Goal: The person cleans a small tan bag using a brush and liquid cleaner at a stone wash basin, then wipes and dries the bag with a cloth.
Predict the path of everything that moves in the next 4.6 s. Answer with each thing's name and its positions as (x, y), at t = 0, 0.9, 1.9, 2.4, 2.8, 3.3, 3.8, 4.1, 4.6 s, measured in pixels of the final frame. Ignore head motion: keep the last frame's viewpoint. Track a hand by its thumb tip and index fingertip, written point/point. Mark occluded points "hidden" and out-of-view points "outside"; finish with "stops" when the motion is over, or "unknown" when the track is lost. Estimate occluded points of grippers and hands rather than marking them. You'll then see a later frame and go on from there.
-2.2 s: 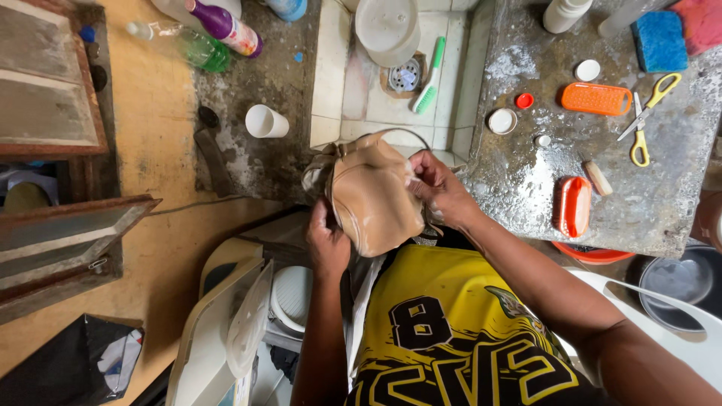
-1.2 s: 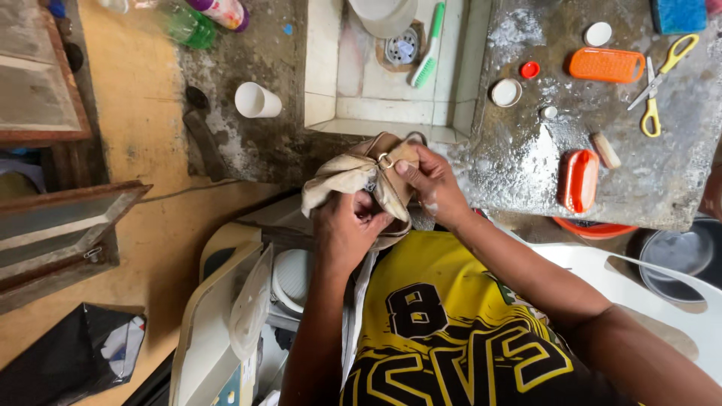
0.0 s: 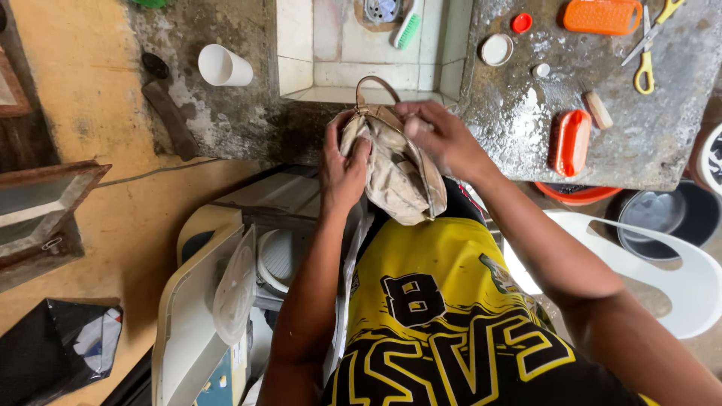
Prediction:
small tan bag with beige lining: (395, 167) (420, 179) (420, 125) (397, 141) (401, 128) (394, 131) (391, 148) (392, 160) (399, 176)
left hand: (367, 139)/(356, 114) (383, 141)/(389, 131) (421, 167)/(375, 134) (362, 153)/(364, 146) (371, 153)/(368, 147) (367, 160)/(375, 154) (359, 172)/(359, 157) (356, 166)/(345, 148) (360, 163)/(358, 148)
right hand: (404, 135)/(402, 113) (428, 158)/(428, 134) (440, 117)/(437, 126) (428, 140)/(423, 133) (429, 129)/(418, 130) (413, 152)/(404, 164) (415, 174)/(426, 155) (435, 160)/(440, 99) (447, 174)/(436, 141)

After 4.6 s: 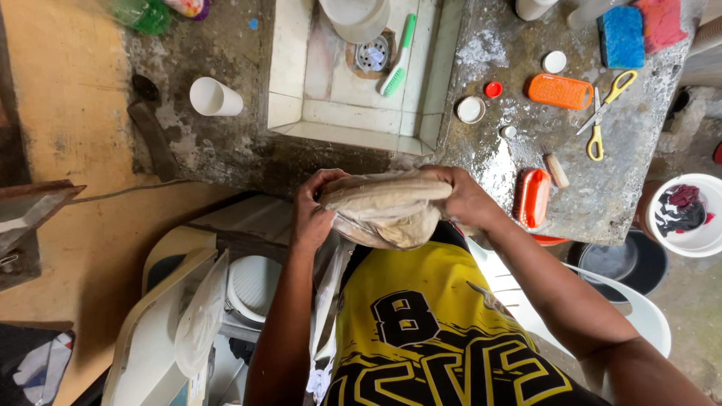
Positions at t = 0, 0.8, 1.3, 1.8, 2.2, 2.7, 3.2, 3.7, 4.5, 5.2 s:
small tan bag with beige lining: (384, 208) (385, 174) (367, 169) (378, 175) (372, 175) (382, 190) (380, 194) (393, 182) (377, 193) (378, 193)
left hand: (347, 195)/(345, 180) (348, 182)/(326, 169) (317, 166)/(318, 153) (336, 161)/(334, 147) (341, 158)/(334, 144) (347, 160)/(343, 149) (340, 154)/(355, 154) (347, 177)/(350, 177) (335, 187)/(343, 182) (337, 189)/(348, 181)
right hand: (428, 206)/(418, 175) (416, 200)/(409, 178) (399, 199)/(404, 154) (398, 178)/(393, 114) (391, 180)/(383, 124) (397, 178)/(389, 158) (390, 172)/(390, 165) (410, 156)/(398, 158) (393, 177)/(387, 183) (405, 180)/(384, 179)

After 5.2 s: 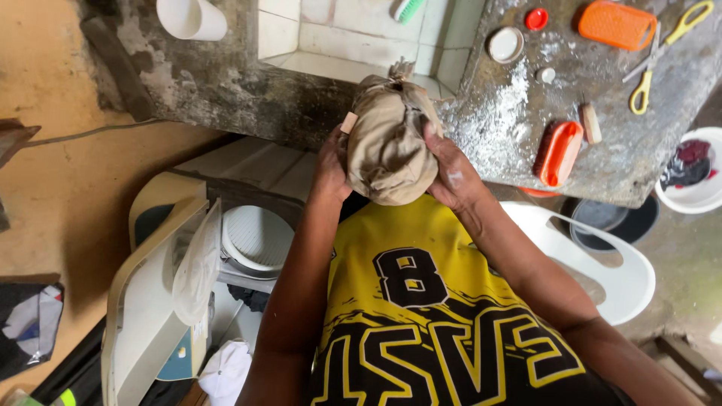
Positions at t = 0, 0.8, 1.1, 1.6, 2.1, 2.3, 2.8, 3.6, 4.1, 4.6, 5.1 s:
small tan bag with beige lining: (390, 139) (397, 137) (393, 134) (391, 131) (388, 135) (384, 139) (391, 153) (389, 162) (405, 157) (397, 156) (395, 156)
left hand: (342, 131)/(354, 122) (342, 135)/(356, 133) (363, 131)/(350, 118) (356, 128)/(355, 117) (358, 126)/(358, 117) (351, 120)/(349, 113) (369, 120)/(359, 90) (350, 103)/(362, 111) (367, 117)/(372, 116) (355, 106)/(364, 107) (361, 115)/(379, 114)
right hand: (428, 125)/(401, 122) (429, 136)/(409, 132) (422, 128)/(400, 131) (410, 129)/(424, 105) (409, 135)/(419, 97) (413, 146)/(416, 117) (423, 134)/(409, 128) (419, 111)/(402, 116) (425, 107)/(416, 113) (417, 107)/(407, 113) (434, 100)/(406, 105)

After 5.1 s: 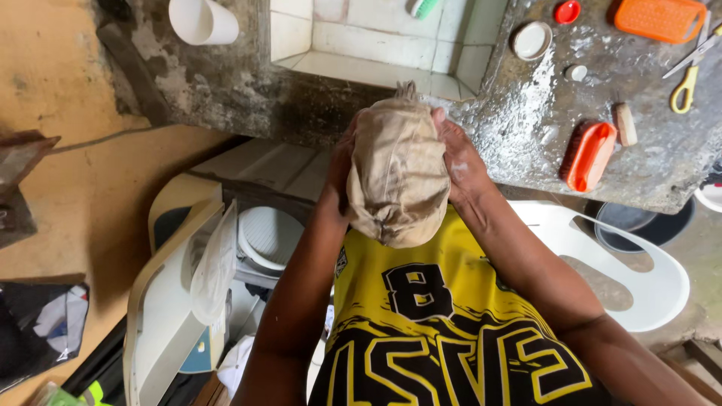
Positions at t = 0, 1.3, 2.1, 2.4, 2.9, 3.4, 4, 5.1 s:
small tan bag with beige lining: (397, 169) (394, 112) (354, 112) (348, 115) (331, 126) (343, 119) stops
left hand: (361, 127)/(380, 125) (343, 138)/(342, 122) (323, 130)/(321, 124) (340, 144)/(325, 124) (316, 138)/(309, 126) (326, 124)/(307, 123) (326, 128)/(303, 118) (347, 133)/(338, 120)
right hand: (436, 112)/(407, 117) (437, 126)/(400, 108) (365, 151)/(360, 132) (352, 146)/(351, 122) (341, 160)/(336, 139) (336, 127)/(343, 118) (373, 130)/(369, 83) (342, 162)/(333, 145)

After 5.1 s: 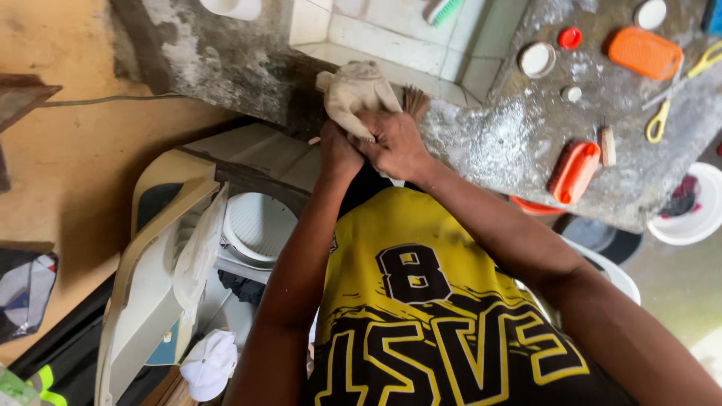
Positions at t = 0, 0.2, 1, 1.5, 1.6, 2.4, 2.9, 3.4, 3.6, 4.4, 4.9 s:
small tan bag with beige lining: (363, 104) (362, 117) (394, 136) (442, 149) (439, 144) (404, 128) (387, 158) (387, 86) (383, 92) (403, 84) (411, 101)
left hand: (361, 126)/(353, 112) (339, 121)/(350, 107) (365, 123)/(376, 114) (398, 137)/(412, 131) (396, 135)/(410, 128) (383, 118)/(395, 109) (387, 115)/(400, 105) (385, 88)/(396, 76) (388, 91)/(399, 77) (319, 122)/(332, 120) (381, 104)/(346, 82)
right hand: (360, 146)/(353, 129) (347, 171)/(343, 141) (425, 84)/(415, 73) (425, 89)/(425, 85) (424, 86)/(425, 85) (426, 112)/(419, 110) (431, 116)/(427, 109) (450, 121)/(429, 102) (443, 124)/(431, 96) (442, 110)/(434, 84) (446, 103)/(435, 81)

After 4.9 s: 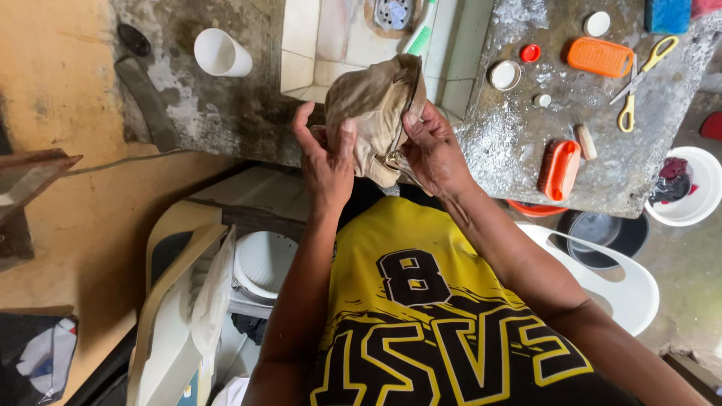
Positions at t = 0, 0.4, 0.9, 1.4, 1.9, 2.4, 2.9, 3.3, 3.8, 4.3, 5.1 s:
small tan bag with beige lining: (375, 116) (367, 114) (366, 124) (362, 125) (352, 123) (367, 136) (367, 127) (354, 150) (362, 163) (359, 152) (380, 195)
left hand: (348, 123)/(315, 109) (338, 135)/(322, 118) (327, 145)/(316, 127) (327, 136)/(323, 128) (311, 130)/(312, 123) (319, 128)/(326, 125) (309, 138)/(313, 130) (321, 140)/(315, 130) (335, 145)/(339, 135) (336, 160)/(331, 151) (328, 149)/(346, 120)
right hand: (405, 113)/(393, 96) (386, 130)/(383, 101) (385, 128)/(375, 102) (403, 107)/(385, 102) (379, 149)/(371, 127) (385, 168)/(372, 146) (409, 112)/(393, 106) (392, 149)/(370, 144) (378, 184)/(375, 186) (378, 176)/(364, 167) (371, 195)/(351, 166)

